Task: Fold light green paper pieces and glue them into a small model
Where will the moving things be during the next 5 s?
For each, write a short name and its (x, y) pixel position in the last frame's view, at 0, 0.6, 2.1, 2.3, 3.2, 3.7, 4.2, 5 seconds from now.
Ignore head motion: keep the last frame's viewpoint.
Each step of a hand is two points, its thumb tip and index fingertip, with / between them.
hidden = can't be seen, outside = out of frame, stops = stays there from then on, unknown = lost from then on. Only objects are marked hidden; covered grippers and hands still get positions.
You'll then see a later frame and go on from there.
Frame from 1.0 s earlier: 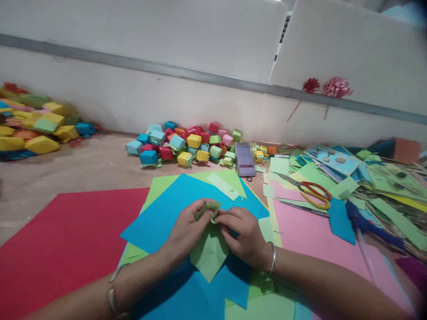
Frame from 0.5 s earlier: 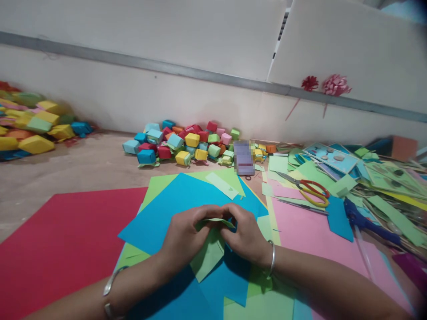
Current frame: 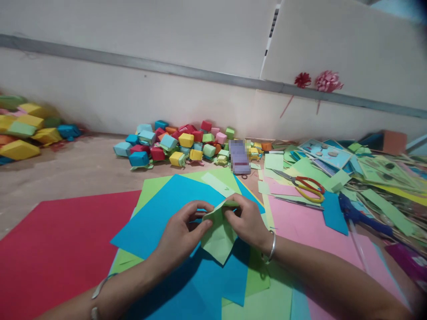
light green folded paper piece: (220, 232) (217, 236) (224, 248) (221, 244) (225, 249) (228, 258) (223, 269) (210, 260)
left hand: (216, 218)/(213, 213) (218, 218)/(216, 211) (221, 211)/(228, 216) (218, 207)/(224, 211) (219, 210)/(228, 213) (224, 217)/(221, 228) (227, 224)/(227, 233) (227, 220)/(223, 228)
right hand: (227, 209)/(224, 211) (218, 216)/(221, 214) (222, 210)/(227, 223) (219, 217)/(217, 216) (228, 213)/(227, 219) (229, 223)/(231, 228) (234, 230)/(236, 236) (226, 222)/(229, 230)

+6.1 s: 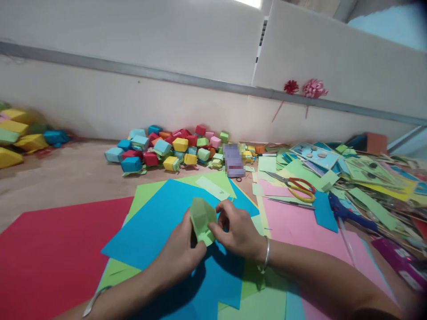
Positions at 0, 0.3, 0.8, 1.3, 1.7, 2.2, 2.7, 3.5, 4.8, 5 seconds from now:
light green folded paper piece: (203, 220) (199, 223) (199, 228) (204, 231) (207, 232) (215, 218) (213, 214) (210, 216) (219, 219) (218, 219)
left hand: (208, 241)/(210, 215) (210, 228)/(207, 216) (210, 224)/(209, 219) (200, 222)/(211, 221) (202, 223)/(206, 226) (211, 225)/(203, 216) (213, 224)/(199, 215) (209, 216)/(207, 212) (214, 222)/(208, 216) (213, 224)/(208, 221)
right hand: (211, 226)/(214, 216) (209, 227)/(210, 224) (211, 226)/(207, 225) (211, 229)/(206, 221) (215, 231)/(209, 227) (224, 206)/(219, 209) (222, 203)/(220, 207) (216, 215)/(215, 214) (213, 212)/(219, 211) (214, 215)/(219, 211)

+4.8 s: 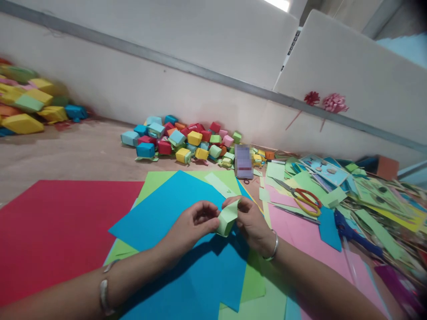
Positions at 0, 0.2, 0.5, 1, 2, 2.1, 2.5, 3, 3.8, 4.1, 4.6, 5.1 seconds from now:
light green folded paper piece: (228, 219) (228, 218) (225, 208) (225, 215) (223, 231) (223, 231) (227, 224) (234, 222) (232, 226) (231, 224) (229, 229) (231, 220)
left hand: (225, 220)/(217, 214) (226, 223)/(217, 218) (223, 215)/(214, 215) (226, 224)/(217, 215) (221, 221)/(216, 230) (223, 221)/(220, 224) (229, 223)/(235, 221) (232, 228)/(239, 221) (235, 233)/(241, 230) (232, 232)/(237, 230) (230, 228)/(227, 243) (223, 222)/(220, 225)
right hand: (224, 211)/(229, 210) (224, 213)/(229, 210) (227, 213)/(233, 181) (227, 212)/(221, 216) (228, 215)/(224, 217) (231, 214)/(225, 220) (236, 216)/(222, 205) (241, 219)/(249, 177) (237, 221)/(239, 177) (233, 219)/(230, 188) (230, 224)/(221, 191) (226, 220)/(222, 203)

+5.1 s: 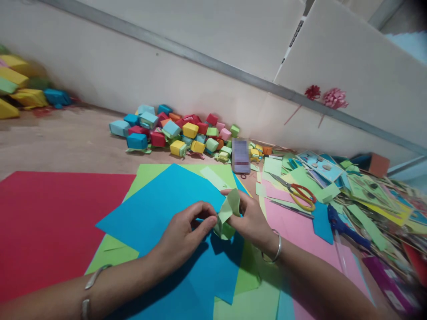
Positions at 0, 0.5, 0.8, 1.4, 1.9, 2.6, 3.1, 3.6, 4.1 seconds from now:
light green folded paper piece: (227, 215) (215, 215) (220, 215) (220, 213) (222, 213) (228, 218) (215, 202) (221, 210) (220, 210)
left hand: (219, 217)/(215, 220) (210, 211)/(208, 211) (219, 220)/(212, 214) (219, 220)/(212, 215) (222, 231)/(215, 213) (227, 249)/(225, 203) (210, 223)/(216, 193) (210, 230)/(221, 200) (208, 224)/(223, 197)
right hand: (222, 215)/(219, 198) (220, 215)/(224, 213) (217, 215)/(220, 214) (218, 213)/(224, 209) (216, 212)/(224, 207) (226, 216)/(227, 197) (223, 208)/(224, 194) (227, 212)/(221, 215) (222, 218)/(216, 217)

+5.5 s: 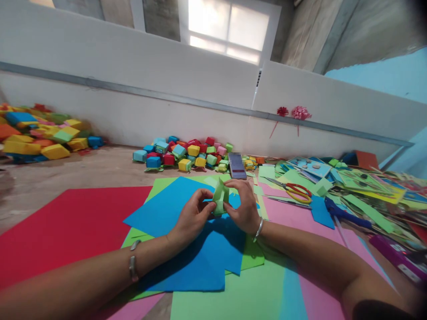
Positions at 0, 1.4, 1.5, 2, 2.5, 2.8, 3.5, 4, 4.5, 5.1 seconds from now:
light green folded paper piece: (220, 197) (223, 203) (223, 206) (224, 211) (225, 207) (227, 202) (228, 202) (225, 208) stops
left hand: (222, 202)/(212, 199) (218, 205)/(217, 206) (218, 206)/(217, 208) (217, 206)/(218, 206) (218, 203)/(217, 205) (219, 209)/(217, 195) (224, 207)/(217, 204) (219, 221)/(221, 222) (220, 219)/(224, 220) (220, 217)/(223, 221)
right hand: (226, 199)/(223, 187) (226, 198)/(220, 191) (224, 198)/(219, 197) (226, 202)/(211, 183) (228, 201)/(218, 182) (231, 195)/(225, 180) (226, 196)/(224, 182) (223, 207)/(213, 189) (219, 205)/(207, 192) (223, 205)/(209, 191)

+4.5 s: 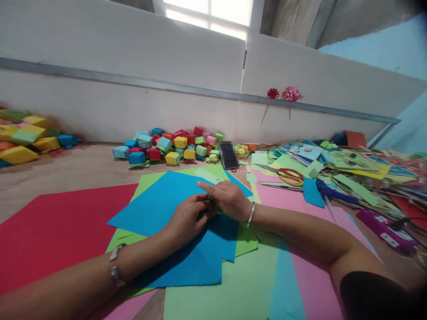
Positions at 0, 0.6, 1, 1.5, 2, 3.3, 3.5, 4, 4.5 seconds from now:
light green folded paper piece: (213, 204) (214, 201) (213, 200) (213, 195) (210, 194) (211, 196) (211, 196) (212, 198) (213, 200)
left hand: (212, 210)/(217, 211) (212, 208)/(215, 211) (211, 208)/(214, 210) (210, 206)/(213, 200) (207, 206)/(212, 201) (206, 205)/(211, 202) (207, 205)/(213, 201) (208, 207)/(213, 208) (210, 199)/(207, 197)
right hand: (210, 196)/(195, 184) (214, 196)/(198, 184) (206, 198)/(199, 187) (214, 183)/(213, 173) (220, 195)/(219, 198) (221, 197)/(219, 197) (222, 198)/(220, 197) (219, 198)/(213, 202) (218, 199)/(216, 200)

